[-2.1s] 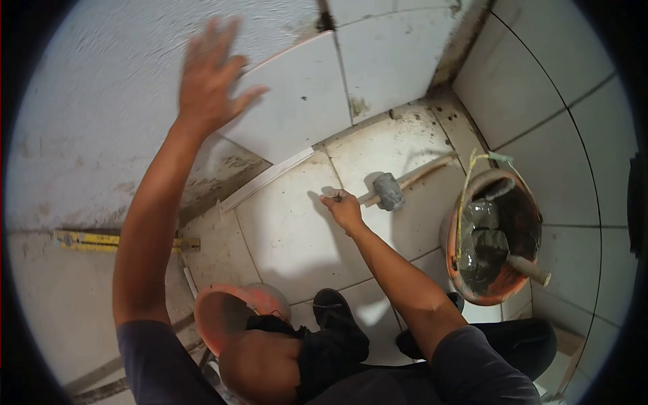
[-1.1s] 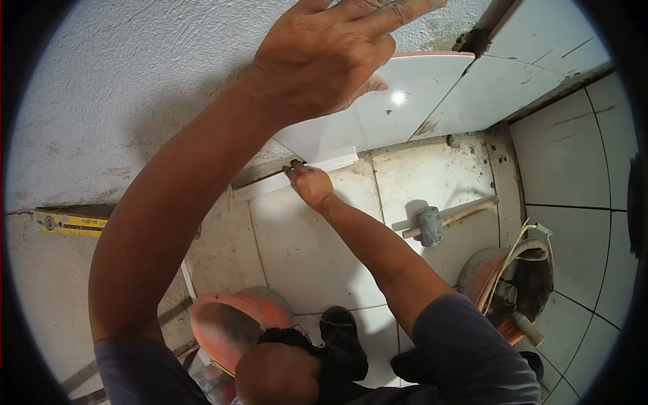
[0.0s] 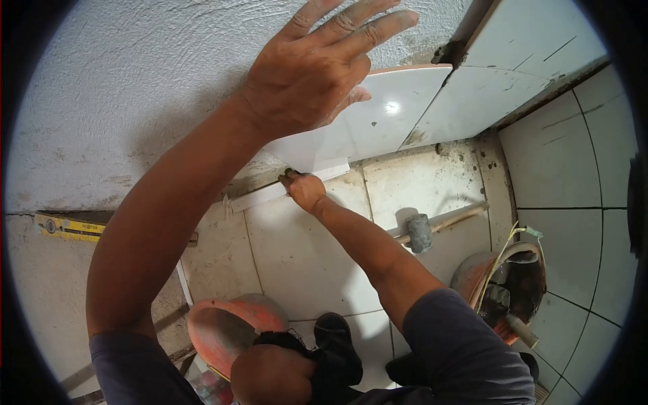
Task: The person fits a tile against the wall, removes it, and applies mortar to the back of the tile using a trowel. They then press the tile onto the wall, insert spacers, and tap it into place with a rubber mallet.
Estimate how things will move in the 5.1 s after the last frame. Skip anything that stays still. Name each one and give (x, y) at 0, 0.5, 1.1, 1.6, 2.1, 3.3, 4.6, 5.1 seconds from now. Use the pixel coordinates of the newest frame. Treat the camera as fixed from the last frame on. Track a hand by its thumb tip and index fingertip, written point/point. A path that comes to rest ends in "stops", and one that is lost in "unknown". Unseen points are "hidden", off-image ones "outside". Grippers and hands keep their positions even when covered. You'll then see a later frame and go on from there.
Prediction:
white ceramic wall tile: (354, 119) (355, 123) (351, 128) (342, 136) (341, 140) (347, 141) (371, 152) (354, 131)
long white tile strip: (288, 186) (293, 191) (299, 199) (315, 219) (351, 228) (373, 217) (376, 228) (376, 228)
left hand: (359, 95)/(339, 82) (359, 98)/(340, 83) (360, 100)/(343, 82) (363, 97)/(340, 75) (363, 100)/(337, 73) (363, 98)/(339, 74) (292, 126)/(246, 120) (266, 139)/(241, 139)
right hand: (290, 190)/(284, 177) (294, 193)/(291, 188) (301, 206)/(295, 195) (322, 223)/(314, 215) (337, 226)/(348, 200) (363, 209)/(366, 190) (435, 177)/(429, 175) (384, 201)/(390, 197)

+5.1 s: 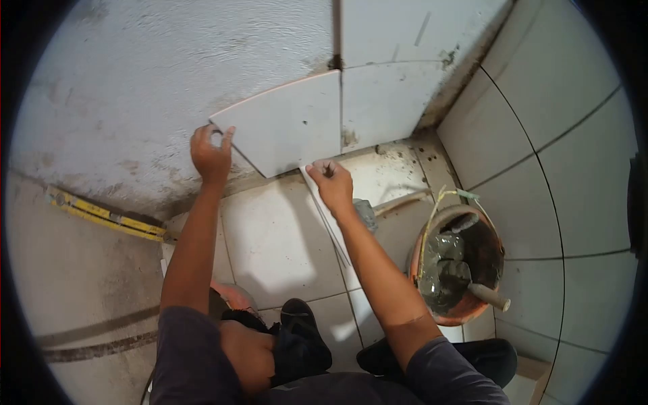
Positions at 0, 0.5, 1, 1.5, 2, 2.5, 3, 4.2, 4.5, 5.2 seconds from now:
right hand: (309, 167)/(317, 168) (293, 125)/(305, 143) (292, 121)/(306, 146) (304, 121)/(302, 134) (304, 123)/(301, 136) (305, 124)/(304, 138) (305, 100)/(308, 116) (302, 100)/(317, 127) (305, 99)/(305, 112) (302, 99)/(313, 119)

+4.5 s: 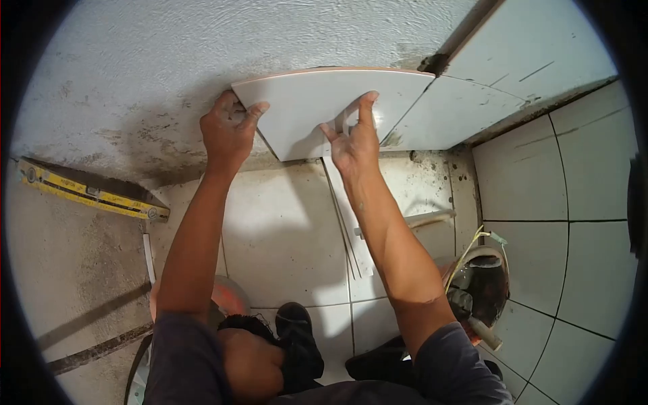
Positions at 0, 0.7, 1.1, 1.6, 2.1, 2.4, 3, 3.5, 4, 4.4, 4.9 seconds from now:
left hand: (265, 99)/(249, 94) (265, 103)/(251, 98) (262, 99)/(250, 94) (261, 105)/(246, 99) (263, 110)/(244, 105) (266, 112)/(247, 109) (263, 110)/(249, 113) (266, 116)/(256, 112) (263, 103)/(251, 103) (267, 108)/(253, 104) (266, 114)/(249, 107)
right hand: (375, 93)/(358, 102) (372, 92)/(365, 113) (363, 76)/(373, 120) (367, 79)/(378, 124) (365, 82)/(376, 123) (367, 85)/(376, 124) (364, 86)/(374, 121) (362, 93)/(373, 122) (364, 89)/(383, 123) (384, 81)/(386, 121) (381, 85)/(381, 114)

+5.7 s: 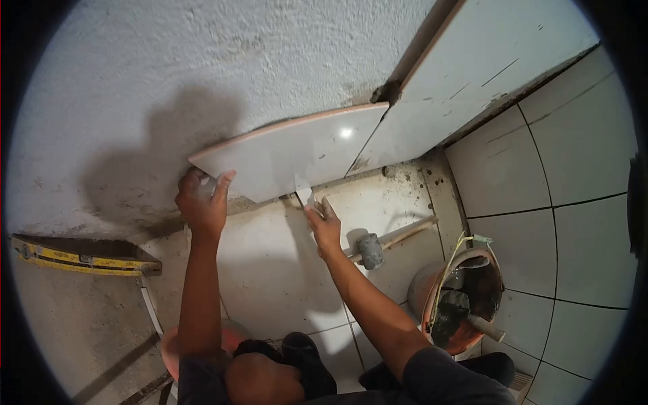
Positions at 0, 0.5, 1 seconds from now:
white ceramic wall tile: (292, 152) (292, 148) (317, 157)
long white tile strip: (322, 233) (324, 247) (327, 229)
right hand: (306, 207)/(324, 201) (303, 179)/(325, 182) (324, 232)/(338, 219)

